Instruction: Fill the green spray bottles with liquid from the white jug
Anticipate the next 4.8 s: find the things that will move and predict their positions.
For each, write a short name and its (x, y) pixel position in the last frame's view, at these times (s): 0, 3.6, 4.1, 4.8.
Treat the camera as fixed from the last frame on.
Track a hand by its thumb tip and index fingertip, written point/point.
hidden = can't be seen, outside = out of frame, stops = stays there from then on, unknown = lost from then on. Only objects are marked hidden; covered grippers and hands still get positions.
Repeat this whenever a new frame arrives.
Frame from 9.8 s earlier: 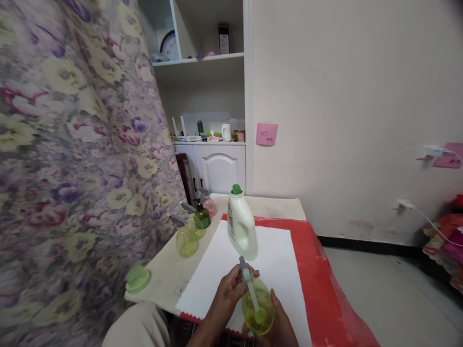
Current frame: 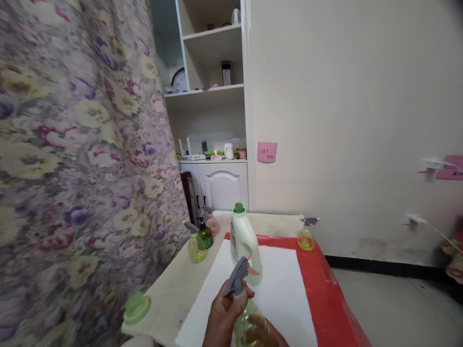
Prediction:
round green spray bottle body: (250, 326) hidden (226, 300) (225, 297)
gray spray head with peach trigger: (237, 278) (209, 278) stops
left hand: (245, 294)/(247, 286) (201, 281)/(207, 276) (202, 285)/(208, 281) (216, 321)/(218, 282)

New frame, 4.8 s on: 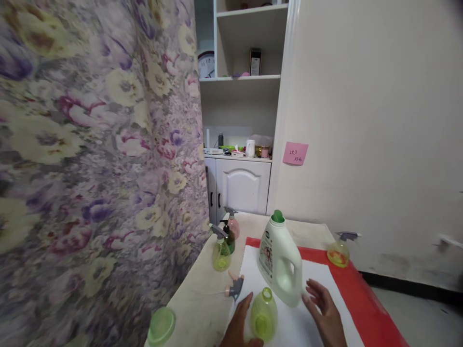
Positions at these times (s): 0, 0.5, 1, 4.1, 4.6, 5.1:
round green spray bottle body: (264, 315) (264, 308) (265, 314) (262, 304) stops
white jug with green spout: (279, 258) (279, 258) hidden hidden (321, 301) (321, 301)
left hand: (259, 346)/(252, 296) (261, 315)/(257, 294) (266, 344)/(258, 295) (271, 289)/(274, 284) stops
right hand: (303, 296)/(308, 283) (285, 260)/(287, 260) unknown

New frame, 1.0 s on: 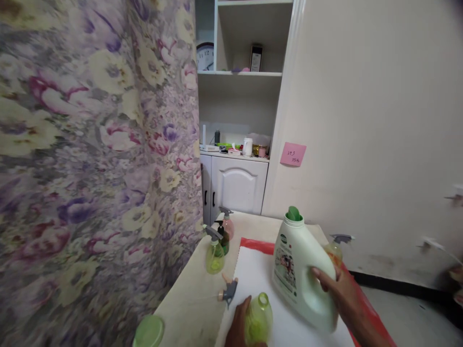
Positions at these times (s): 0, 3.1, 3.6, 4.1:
left hand: outside/(252, 299) (267, 296)/(270, 290) stops

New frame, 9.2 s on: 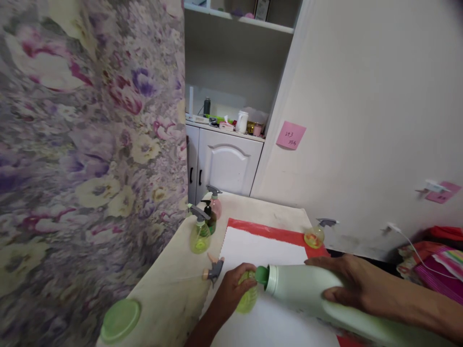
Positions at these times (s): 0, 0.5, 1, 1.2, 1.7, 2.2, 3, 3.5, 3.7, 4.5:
round green spray bottle body: (245, 294) (245, 294) (245, 291) (245, 289) (245, 284) (246, 289) (258, 299) (290, 323) (291, 324) (287, 325)
gray spray head with peach trigger: (215, 270) (215, 270) (215, 270) (215, 270) (215, 270) (215, 270) (216, 270) (217, 268) (223, 265) (312, 264)
white jug with green spout: hidden (317, 300) (290, 258) (284, 247) (266, 243) (266, 238) stops
left hand: (255, 280)/(259, 275) (255, 278)/(258, 274) (252, 278)/(257, 270) (250, 278)/(255, 271) (247, 292)/(253, 271) (248, 293)/(251, 269) (208, 280)/(215, 270) (206, 278)/(215, 272) (215, 279)/(221, 268) (332, 283)/(309, 259)

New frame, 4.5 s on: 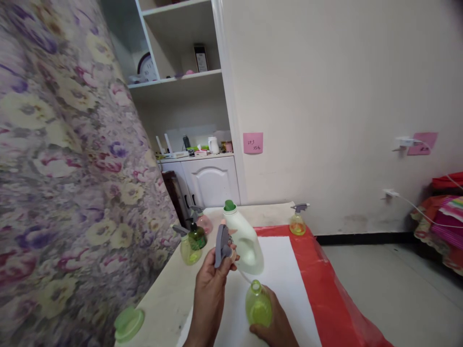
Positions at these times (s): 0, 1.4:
round green spray bottle body: (258, 307) (259, 321)
gray spray head with peach trigger: (223, 246) (239, 279)
left hand: (230, 255)/(227, 243) (245, 291)/(247, 283)
right hand: (256, 329)/(261, 286) (262, 345)/(260, 300)

